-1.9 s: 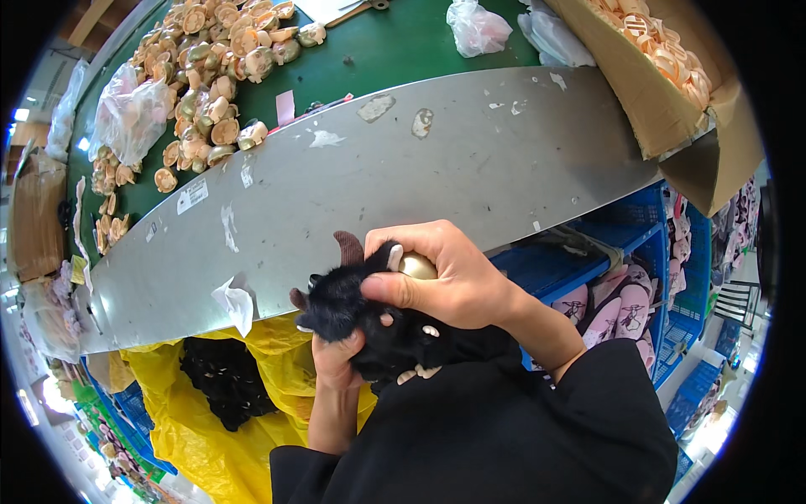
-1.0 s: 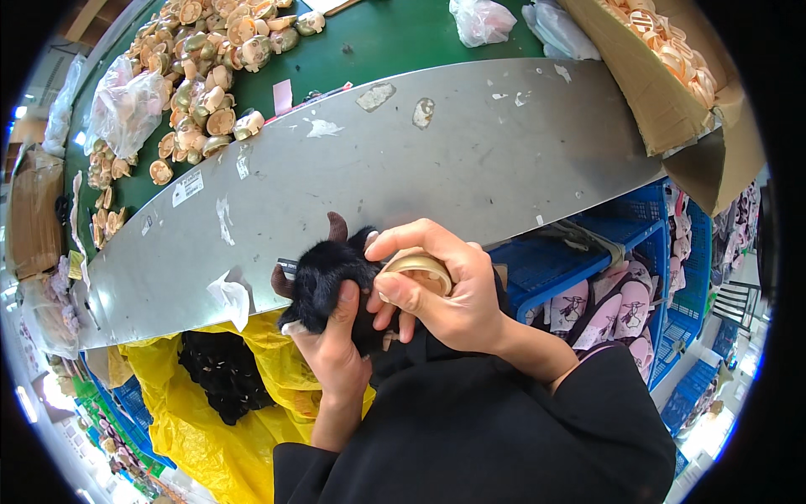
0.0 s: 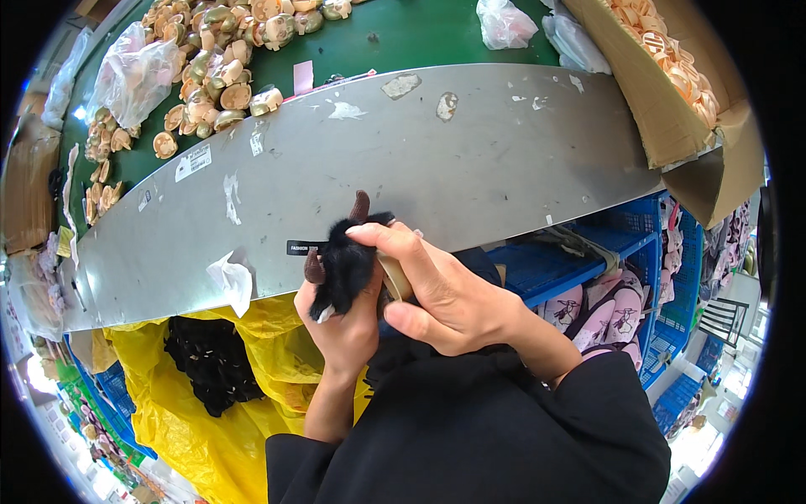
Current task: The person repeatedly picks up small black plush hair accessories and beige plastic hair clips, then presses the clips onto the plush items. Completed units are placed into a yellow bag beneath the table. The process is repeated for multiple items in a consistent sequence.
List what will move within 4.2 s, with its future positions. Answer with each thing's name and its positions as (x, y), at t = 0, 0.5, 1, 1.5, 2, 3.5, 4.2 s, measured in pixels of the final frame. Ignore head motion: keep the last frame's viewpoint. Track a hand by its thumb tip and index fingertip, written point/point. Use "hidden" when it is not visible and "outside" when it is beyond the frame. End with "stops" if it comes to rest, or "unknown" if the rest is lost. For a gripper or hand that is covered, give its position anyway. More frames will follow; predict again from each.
black horned plush toy: (345, 271) (360, 268) (381, 279) (401, 276) (385, 261) (349, 274) (382, 303)
gold domed plastic piece: (394, 276) (400, 265) (421, 230) (438, 228) (433, 255) (392, 269) (394, 313)
left hand: (373, 265)/(361, 254) (364, 280)/(367, 257) (358, 288)/(367, 238) (409, 316)/(400, 249) (398, 269)/(387, 238) (365, 296)/(351, 263) (377, 334)/(366, 283)
right hand: (385, 311)/(358, 234) (369, 292)/(385, 240) (390, 260)/(402, 235) (409, 243)/(417, 231) (426, 246)/(415, 231) (404, 288)/(364, 222) (388, 355)/(397, 283)

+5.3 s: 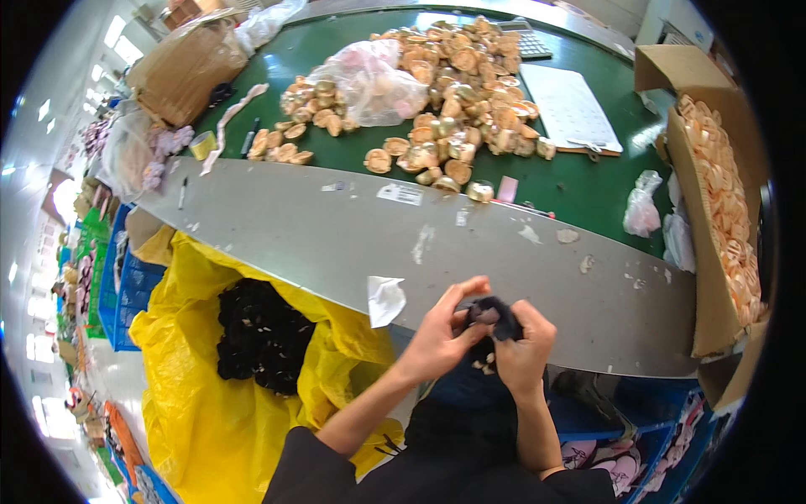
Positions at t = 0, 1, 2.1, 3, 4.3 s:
black horned plush toy: (489, 325) (523, 326) (484, 336) (478, 341) (489, 307)
beige slotted plastic clip: hidden hidden hidden (524, 354) (505, 327)
left hand: (485, 326)/(481, 279) (512, 337)/(512, 298) (475, 349)/(479, 317) (507, 348)/(494, 304) (492, 322)/(493, 312)
right hand: (495, 320)/(501, 316) (714, 237)/(719, 218) (729, 203)/(733, 197) (505, 381)/(525, 321) (505, 351)/(525, 322)

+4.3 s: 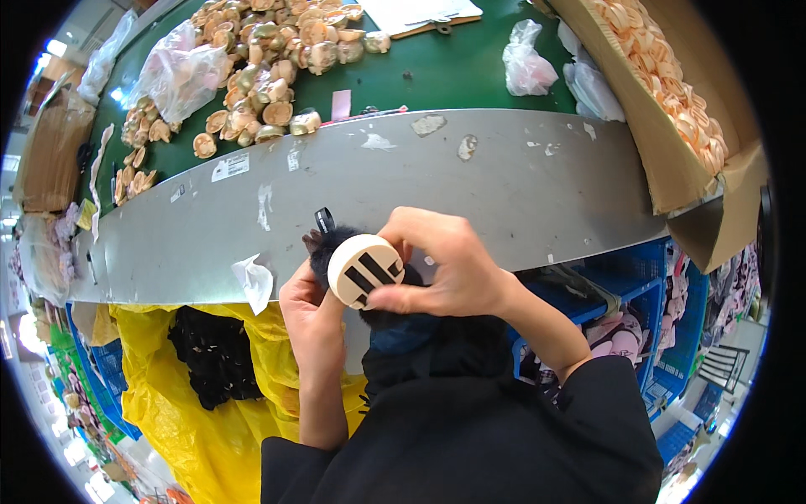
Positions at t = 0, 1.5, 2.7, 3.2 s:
black horned plush toy: (335, 256) (361, 261) (458, 289) hidden
beige slotted plastic clip: (365, 271) (391, 275) hidden hidden
left hand: (349, 270)/(349, 256) (370, 276)/(357, 284) (449, 296)/(432, 268) (240, 406)/(224, 404)
right hand: (373, 301)/(386, 256) (377, 302)/(382, 239) (442, 166)/(446, 165) (493, 181)/(483, 199)

